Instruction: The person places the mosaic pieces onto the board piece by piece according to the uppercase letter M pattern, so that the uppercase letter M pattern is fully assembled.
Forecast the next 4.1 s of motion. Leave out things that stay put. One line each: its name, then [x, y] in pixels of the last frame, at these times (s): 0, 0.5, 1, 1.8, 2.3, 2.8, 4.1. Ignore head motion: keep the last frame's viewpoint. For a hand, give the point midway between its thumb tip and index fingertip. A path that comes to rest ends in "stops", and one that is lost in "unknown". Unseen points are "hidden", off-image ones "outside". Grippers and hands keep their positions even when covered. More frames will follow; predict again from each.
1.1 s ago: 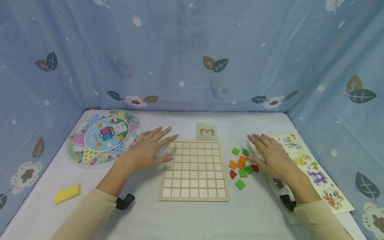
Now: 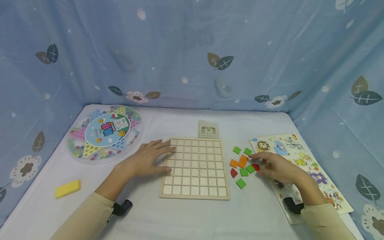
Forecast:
red quarter-circle mosaic piece: [256, 167] [257, 167] [258, 163] [242, 155] [225, 153] [210, 151] [185, 151]
left hand: [174, 160] [169, 166] [169, 169] stops
right hand: [255, 166] [257, 167] [258, 163] [242, 158] [226, 155] [210, 153] [184, 154]

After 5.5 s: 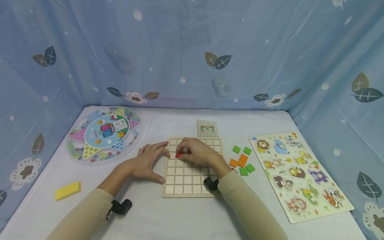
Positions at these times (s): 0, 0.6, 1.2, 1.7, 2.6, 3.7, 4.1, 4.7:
right hand: [178, 157] [180, 158] [189, 159] [208, 160] [237, 162] [252, 171] [252, 170] [251, 164]

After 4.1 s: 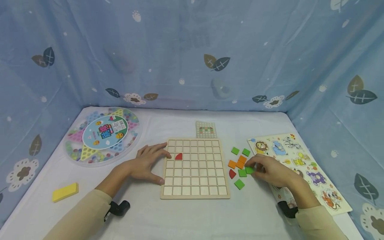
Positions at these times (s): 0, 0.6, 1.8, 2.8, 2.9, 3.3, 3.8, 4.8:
green square mosaic piece: [249, 170] [246, 164] [220, 148] [206, 144] [204, 144] [196, 143] [192, 148] [186, 154]
right hand: [251, 171] [249, 165] [221, 150] [206, 146] [205, 146] [198, 145] [192, 149] [186, 155]

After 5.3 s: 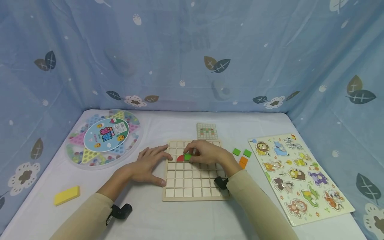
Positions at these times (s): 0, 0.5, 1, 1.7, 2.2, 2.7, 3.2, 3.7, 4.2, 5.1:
orange square mosaic piece: hidden hidden hidden hidden hidden hidden [242, 165] [245, 167] [243, 165] [232, 153]
right hand: [187, 158] [188, 159] [188, 158] [205, 156] [218, 157] [230, 161] [239, 165] [247, 167] [244, 166] [233, 155]

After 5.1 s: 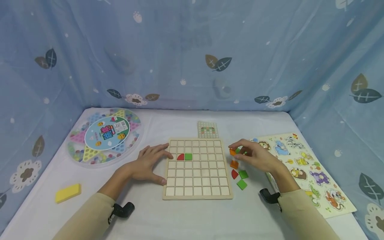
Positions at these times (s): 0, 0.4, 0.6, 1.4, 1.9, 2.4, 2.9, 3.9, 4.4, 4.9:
orange square mosaic piece: [232, 152] [224, 150] [218, 150] [204, 150] [197, 149] [197, 154] stops
right hand: [234, 154] [226, 152] [220, 152] [205, 151] [198, 150] [196, 155] [194, 156] [198, 154] [210, 155] [225, 155]

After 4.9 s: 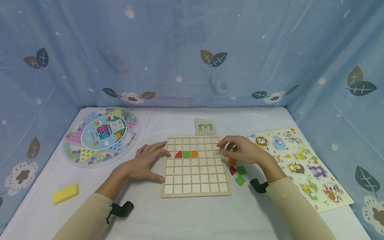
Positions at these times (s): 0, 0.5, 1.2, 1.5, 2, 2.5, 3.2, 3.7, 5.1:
green square mosaic piece: [235, 147] [235, 147] [235, 147] [235, 147] [235, 147] [234, 148] [233, 144] [227, 142] [207, 143]
right hand: [222, 152] [232, 150] [237, 147] [238, 148] [238, 149] [236, 149] [234, 145] [229, 143] [209, 144]

